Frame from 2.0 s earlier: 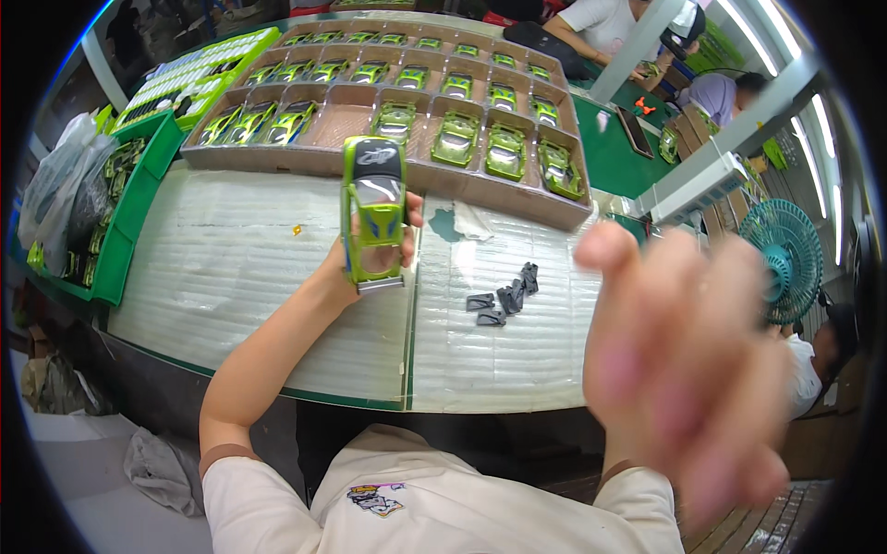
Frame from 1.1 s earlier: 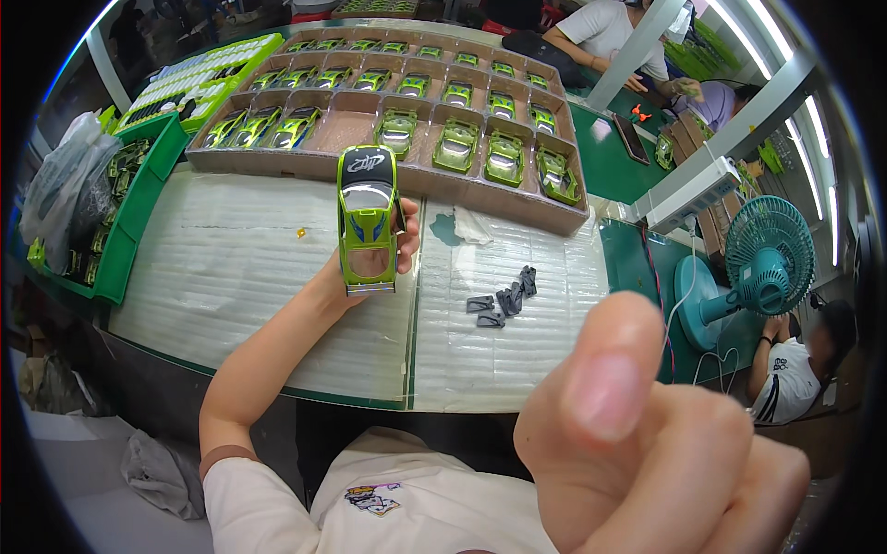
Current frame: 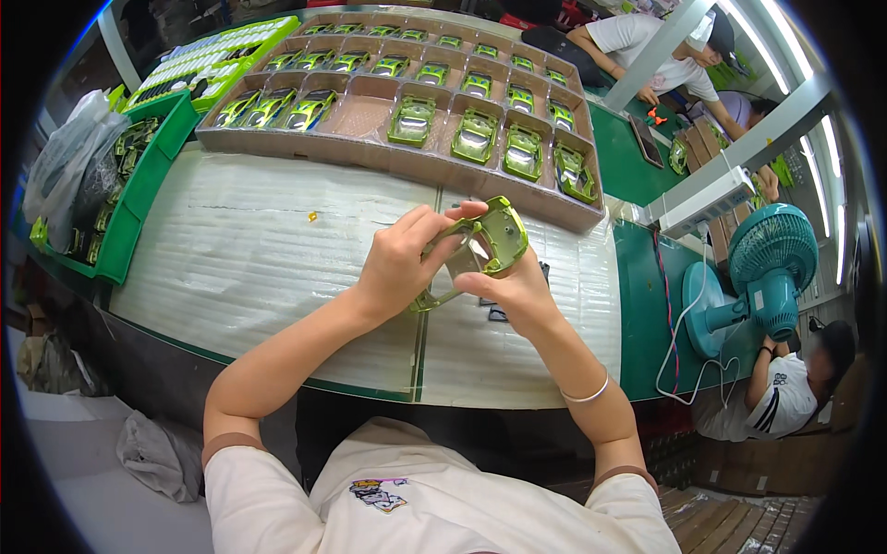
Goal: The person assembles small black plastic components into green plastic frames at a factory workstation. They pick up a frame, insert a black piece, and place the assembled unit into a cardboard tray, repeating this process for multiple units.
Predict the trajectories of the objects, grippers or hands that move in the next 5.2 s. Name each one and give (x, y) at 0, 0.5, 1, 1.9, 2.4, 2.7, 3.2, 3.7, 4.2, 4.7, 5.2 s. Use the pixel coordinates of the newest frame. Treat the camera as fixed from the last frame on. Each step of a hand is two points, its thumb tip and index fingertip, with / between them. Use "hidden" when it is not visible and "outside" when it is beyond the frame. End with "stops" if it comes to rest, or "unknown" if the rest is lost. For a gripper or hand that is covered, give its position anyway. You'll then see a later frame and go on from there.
green toy car body shell: (471, 253) (469, 261) (428, 248) (406, 273) (416, 268) (423, 257) (443, 241) (394, 104) (366, 112) stops
green toy car body shell: (310, 109) (310, 109) (310, 109) (310, 109) (310, 109) (310, 109) (310, 109) (310, 109) (299, 110) (329, 48) (546, 207)
left hand: (453, 238)/(450, 229) (455, 247)/(449, 239) (440, 235)/(441, 213) (439, 251)/(437, 235) (445, 252)/(447, 229) (445, 244)/(449, 216) (429, 299)/(475, 204) (409, 124)/(375, 79) (345, 98)/(316, 83) (333, 72)/(310, 48) (500, 261)/(519, 246)
right hand: (452, 289)/(466, 201) (447, 303)/(467, 218) (442, 295)/(490, 195) (429, 309)/(484, 252) (438, 305)/(503, 241) (439, 302)/(505, 229) (457, 289)/(523, 215) (453, 271)/(503, 200) (505, 236)/(530, 197) (588, 205)/(587, 186) (569, 201)/(559, 187)

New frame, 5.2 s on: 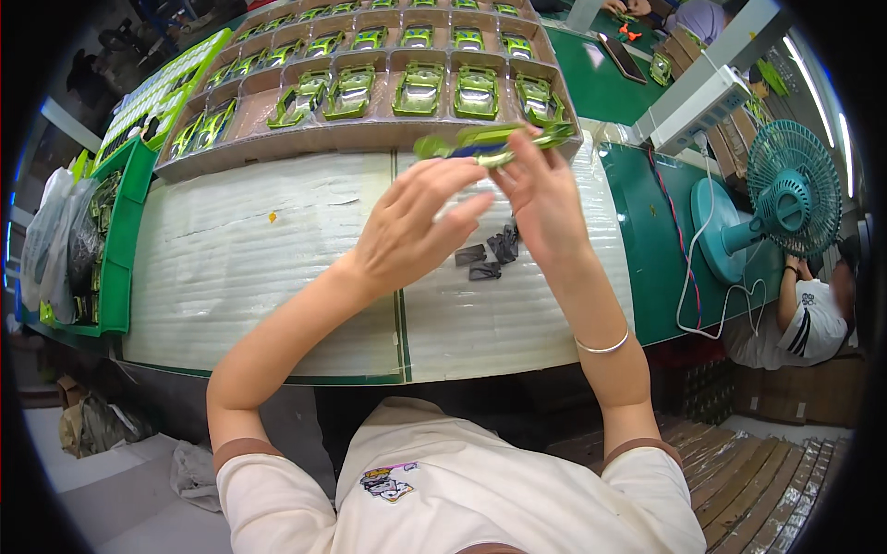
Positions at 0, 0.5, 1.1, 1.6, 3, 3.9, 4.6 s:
green toy car body shell: (492, 144) (551, 123) (515, 131) (490, 142) (423, 213) (424, 215) (397, 231)
small black plastic piece: (470, 255) (453, 232) (427, 213) (370, 164) (420, 191) (415, 195) (399, 206)
left hand: (467, 215)/(481, 194) (440, 233)/(439, 236) (415, 205)/(420, 214) (367, 171)/(368, 173) (405, 203)/(399, 191) (404, 211)/(384, 222) (390, 207)/(380, 189)
right hand: (527, 132)/(518, 120) (591, 121)/(568, 105) (532, 142)/(552, 103) (480, 181)/(518, 105) (406, 258)/(435, 182) (406, 262)/(431, 186) (388, 275)/(410, 196)

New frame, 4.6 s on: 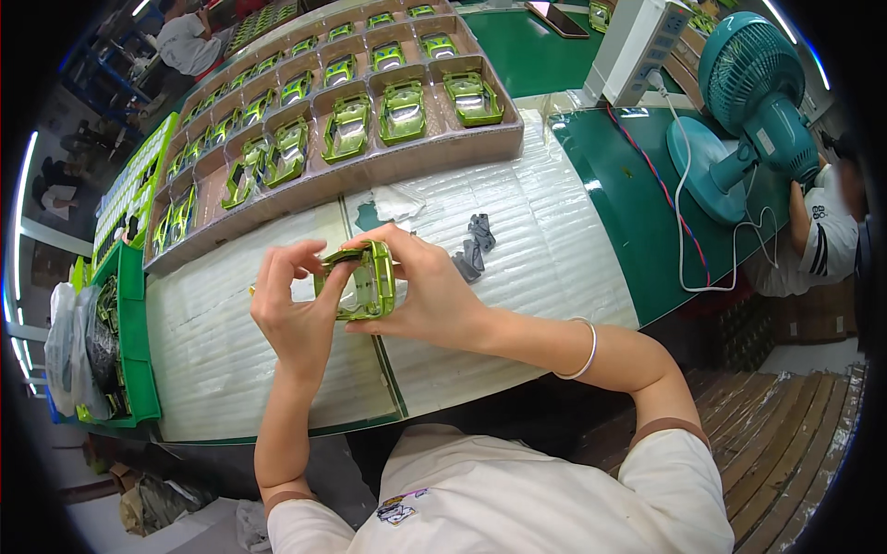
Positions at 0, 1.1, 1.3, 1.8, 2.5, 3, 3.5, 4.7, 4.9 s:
green toy car body shell: (352, 281) (391, 246) (408, 236) (394, 252) (343, 277) (381, 300) (387, 302) (473, 127) (453, 154)
small black plastic piece: (344, 259) (344, 239) hidden hidden hidden hidden hidden (437, 113) (419, 138)
left hand: (340, 261)/(322, 248) (354, 247)/(336, 226) (352, 247)/(342, 220) (355, 254)/(346, 223) (332, 252)/(319, 240) (376, 287)/(368, 261) (374, 285)/(369, 266) (434, 301)/(442, 274) (444, 315)/(460, 292)
right hand: (354, 326)/(349, 247) (357, 316)/(355, 223) (355, 306)/(357, 230) (372, 304)/(337, 237) (356, 326)/(350, 246) (370, 277)/(373, 263) (366, 281)/(372, 264) (420, 183)/(426, 127) (412, 211)/(411, 152)

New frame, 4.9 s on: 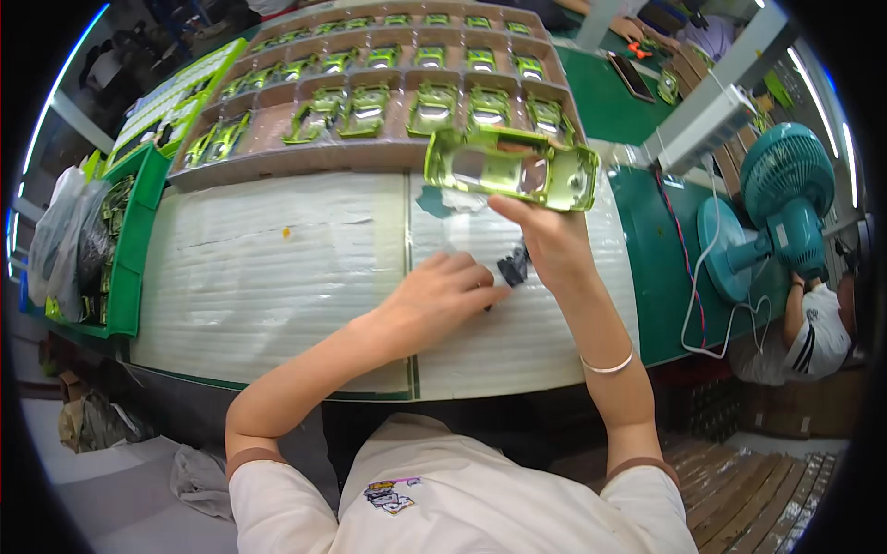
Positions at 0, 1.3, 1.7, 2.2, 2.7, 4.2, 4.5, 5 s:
green toy car body shell: (511, 169) (466, 231) stops
green toy car body shell: (229, 138) (221, 110) (438, 118) (619, 163) (597, 74) (493, 195) (476, 202) (440, 256)
small black plastic piece: (488, 303) (467, 307) stops
handful of black plastic pieces: hidden hidden hidden outside (514, 52) (338, 223) stops
small black plastic piece: hidden hidden hidden hidden hidden (377, 211) (369, 189) (446, 280)
left hand: (478, 310)/(499, 293) (232, 127)/(207, 120) (396, 152)/(398, 123) (431, 25)/(461, 39) (469, 39)/(497, 26) (374, 208)/(370, 205) (365, 198)/(356, 196) (411, 292)/(422, 278)
right hand: (493, 206)/(505, 154) (517, 183)/(515, 205) (514, 185)/(471, 164) (645, 153)/(603, 141) (634, 83)/(582, 59) (479, 248)/(497, 140) (449, 247)/(477, 160) (437, 296)/(427, 224)

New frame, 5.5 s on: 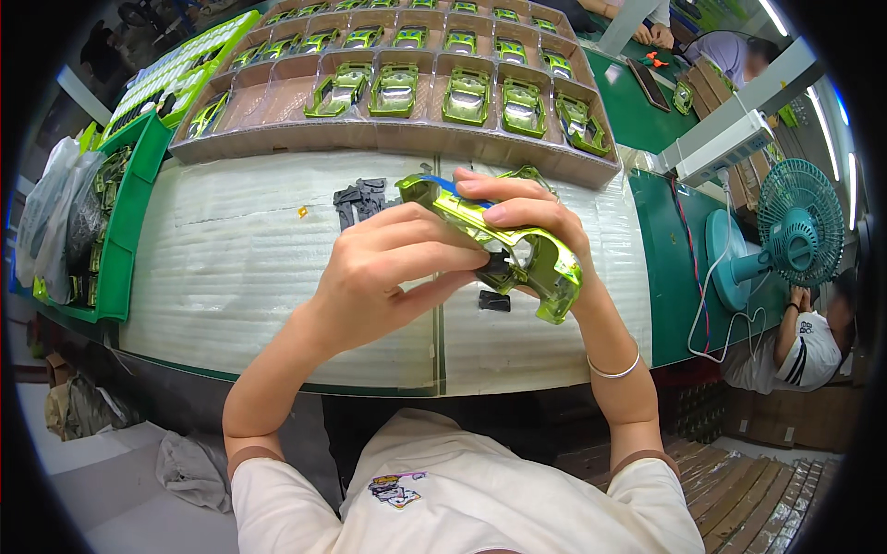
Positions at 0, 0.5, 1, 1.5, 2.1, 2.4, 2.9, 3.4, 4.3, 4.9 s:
green toy car body shell: (492, 238) (491, 261) (496, 258) (501, 260) (497, 279) (499, 291) (501, 295) (502, 298) (564, 143) (508, 211)
small black plastic piece: (495, 301) hidden hidden hidden hidden hidden hidden hidden (502, 302) (454, 214)
small black plastic piece: (495, 265) (494, 291) (502, 292) (507, 298) hidden hidden hidden hidden hidden (497, 239)
left hand: (466, 283)/(477, 263) (449, 294)/(481, 282) (466, 299)/(489, 284) (471, 305)/(488, 292) (462, 254)/(454, 203) (469, 266)/(458, 215) (445, 223)/(458, 211) (451, 228)/(459, 194) (499, 319)/(504, 299) (439, 261)/(432, 236)
right hand: (477, 267)/(483, 215) (478, 275)/(466, 240) (476, 307)/(467, 219) (474, 312)/(471, 218) (468, 280)/(468, 236) (468, 281)/(482, 260) (457, 284)/(485, 261) (461, 279)/(483, 261) (563, 165)/(582, 119) (482, 262)/(534, 162)

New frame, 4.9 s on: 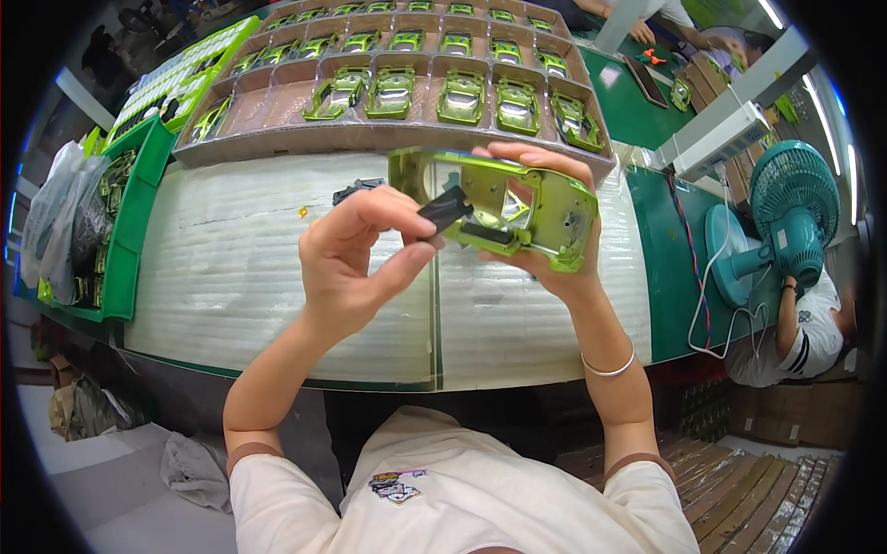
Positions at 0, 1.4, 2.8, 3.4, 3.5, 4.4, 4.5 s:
green toy car body shell: (496, 206) (453, 227) (383, 260) (412, 281) stops
left hand: (430, 256)/(421, 232) (438, 220)/(413, 220) (419, 239)/(388, 210) (454, 261)/(433, 226) (459, 262)/(441, 228) (444, 257)/(443, 225) (442, 256)/(440, 223)
right hand: (473, 257)/(520, 158) (425, 275)/(472, 201) (429, 295)/(439, 210) (447, 255)/(455, 212) (446, 254)/(458, 216) (462, 253)/(467, 234) (461, 249)/(464, 230)

